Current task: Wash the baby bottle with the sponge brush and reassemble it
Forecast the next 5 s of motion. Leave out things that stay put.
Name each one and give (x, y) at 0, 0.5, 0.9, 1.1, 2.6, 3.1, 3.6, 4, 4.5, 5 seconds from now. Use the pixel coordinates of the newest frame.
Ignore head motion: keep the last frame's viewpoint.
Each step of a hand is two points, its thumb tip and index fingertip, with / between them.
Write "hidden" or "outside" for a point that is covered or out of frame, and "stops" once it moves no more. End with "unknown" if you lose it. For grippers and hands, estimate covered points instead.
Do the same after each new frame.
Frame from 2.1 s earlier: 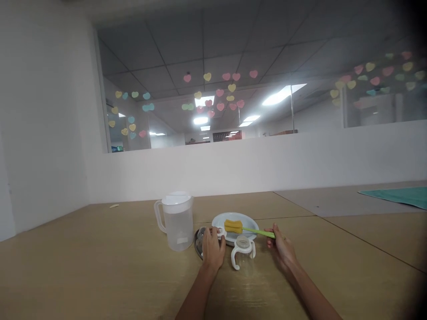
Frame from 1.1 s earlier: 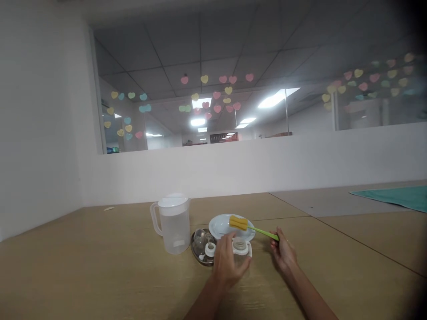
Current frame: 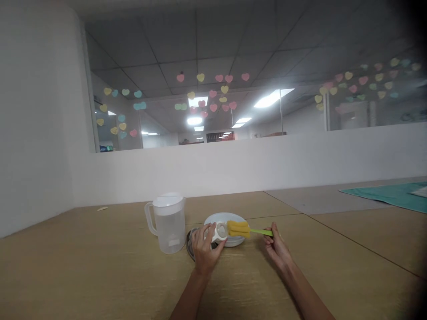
yellow sponge brush with green handle: (251, 230) (244, 232) (243, 236) (254, 225) (259, 226) (261, 227) (257, 226) (253, 226) (248, 225) (248, 225)
clear baby bottle with white handles: (213, 236) (208, 237) (215, 238) (205, 235) (215, 237) (235, 253) (236, 252) (237, 252) stops
left hand: (222, 237)/(215, 224) (217, 238)/(219, 226) (221, 240)/(228, 229) (212, 235)/(213, 222) (213, 234)/(201, 221) (239, 256)/(235, 240) (237, 251)/(232, 234) (230, 248)/(229, 234) (204, 237)/(204, 238) (208, 240)/(206, 245)
right hand: (273, 221)/(270, 228) (263, 222)/(261, 229) (259, 225)/(255, 232) (277, 223)/(271, 230) (273, 235)/(275, 232) (271, 231)/(271, 230) (254, 237)/(250, 237) (251, 240)/(248, 238) (250, 234)/(247, 234) (251, 233)/(248, 234)

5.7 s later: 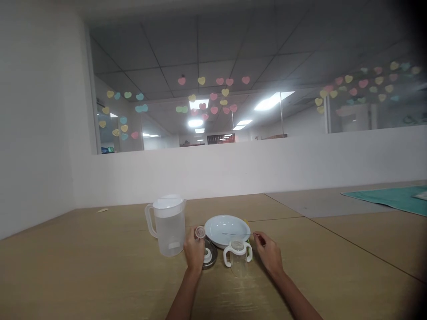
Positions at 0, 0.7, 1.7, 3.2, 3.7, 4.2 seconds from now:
clear bottle straw with white weight: (199, 234) (209, 236) (211, 234) (216, 235) (217, 237) (224, 235)
left hand: (199, 234)/(201, 228) (213, 235)/(215, 230) (214, 235)/(216, 235) (215, 236)/(218, 233) (215, 236)/(218, 234) (223, 233)/(227, 232)

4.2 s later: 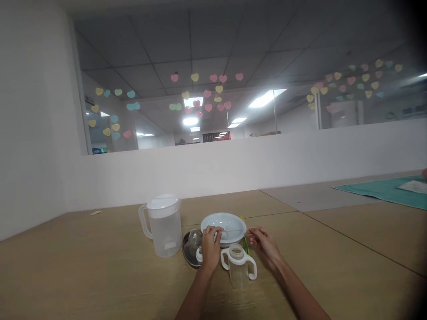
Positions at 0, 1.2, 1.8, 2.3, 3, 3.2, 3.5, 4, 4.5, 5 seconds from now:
clear bottle straw with white weight: (221, 233) (228, 238) (231, 235) (230, 233) (230, 232) (232, 231) (243, 228) (245, 230) (244, 229) (249, 230)
left hand: (220, 230)/(224, 230) (227, 233)/(232, 233) (227, 234)/(232, 234) (223, 236)/(225, 229) (220, 235)/(223, 232) (220, 235)/(223, 232) (219, 235)/(219, 226) (220, 236)/(218, 225) (220, 236)/(218, 226) (226, 238)/(227, 225)
right hand: (249, 227)/(251, 229) (240, 236)/(240, 237) (249, 224)/(242, 234) (254, 224)/(240, 225) (266, 219)/(248, 221) (268, 218)/(250, 221) (265, 219)/(253, 221) (264, 221)/(257, 222) (254, 224)/(255, 222) (253, 229)/(254, 223)

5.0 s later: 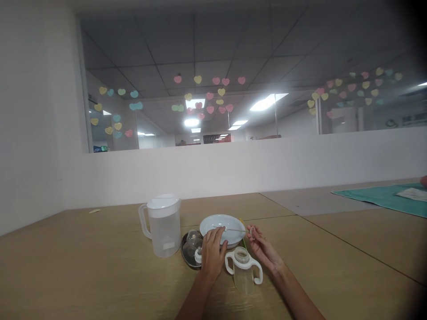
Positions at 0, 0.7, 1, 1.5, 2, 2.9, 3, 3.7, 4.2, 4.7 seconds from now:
clear bottle straw with white weight: (248, 233) (238, 238) (233, 238) (230, 236) (231, 237) (214, 229) (213, 227) (215, 241) (211, 231) (217, 235)
thin wire straw brush: (236, 230) (235, 239) (234, 239) (234, 235) stops
left hand: (225, 240)/(226, 227) (226, 239)/(231, 232) (226, 239)/(228, 233) (224, 237)/(224, 238) (225, 238)/(225, 239) (208, 230)/(210, 225) (206, 228)/(209, 223) (216, 233)/(217, 226) (213, 236)/(216, 229) (214, 236)/(220, 234)
right hand: (252, 232)/(253, 226) (248, 236)/(248, 234) (243, 236)/(243, 237) (247, 229)/(247, 231) (247, 227)/(244, 229) (253, 227)/(250, 231) (251, 227)/(248, 232) (250, 229)/(246, 233) stops

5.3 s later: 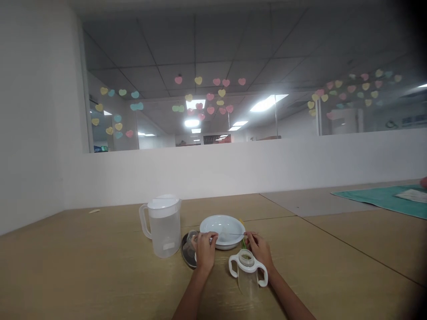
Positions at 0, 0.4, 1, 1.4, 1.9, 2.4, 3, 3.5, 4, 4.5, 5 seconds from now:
clear baby bottle with white handles: (248, 272) (248, 272) (248, 272) (248, 272) (248, 272) (237, 258) (234, 261) stops
white bottle collar with nipple: (199, 255) (199, 255) (199, 255) (199, 255) (199, 255) (199, 255) (204, 238) (207, 225) (238, 242) (248, 244) (247, 242)
clear bottle straw with white weight: (218, 236) (211, 227) (230, 238) (232, 240) (245, 261) (238, 259) (232, 257) (232, 257) (235, 253) (238, 248) (239, 246)
left hand: (216, 235)/(219, 235) (210, 223)/(210, 222) (231, 237)/(230, 236) (235, 239)/(235, 239) (245, 256)/(245, 243) (238, 256)/(238, 239) (197, 246)/(201, 239) (205, 232)/(206, 228) (230, 251)/(236, 247) (238, 255)/(243, 257) (235, 250)/(238, 255)
right hand: (247, 232)/(243, 236) (247, 232)/(243, 236) (245, 233)/(242, 237) (245, 233)/(242, 238) (245, 233)/(242, 237) (244, 233)/(241, 236) (248, 231)/(242, 238) (249, 232)/(245, 236) (237, 250)/(233, 242) (246, 243)/(244, 239) (247, 243)/(245, 239)

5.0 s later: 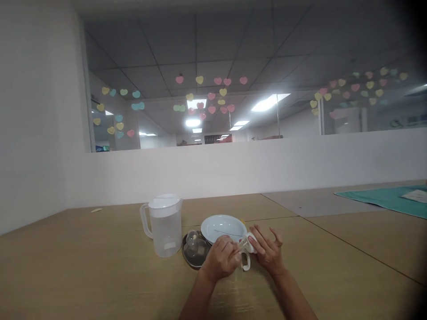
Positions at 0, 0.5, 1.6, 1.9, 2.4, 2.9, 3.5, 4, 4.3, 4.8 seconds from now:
clear baby bottle with white handles: (237, 263) (237, 263) (232, 255) (233, 255) (234, 256) (235, 256) (233, 255) (235, 255) (234, 253) (232, 252)
white bottle collar with nipple: (249, 243) (257, 237) (237, 239) stops
left hand: (237, 250)/(240, 255) (228, 242)/(228, 235) (238, 252)/(227, 228) (243, 261)/(232, 230) (241, 261)/(232, 229) (244, 261)/(232, 229) (241, 255)/(229, 226) (243, 257)/(229, 225) (243, 260)/(227, 224) (243, 257)/(221, 221)
right hand: (248, 244)/(247, 239) (248, 236)/(257, 227) (239, 241)/(235, 231) (240, 238)/(234, 235) (240, 239)/(234, 233) (246, 242)/(240, 233) (242, 248)/(239, 241) (247, 241)/(245, 234) (246, 238)/(244, 233) (237, 240)/(237, 228)

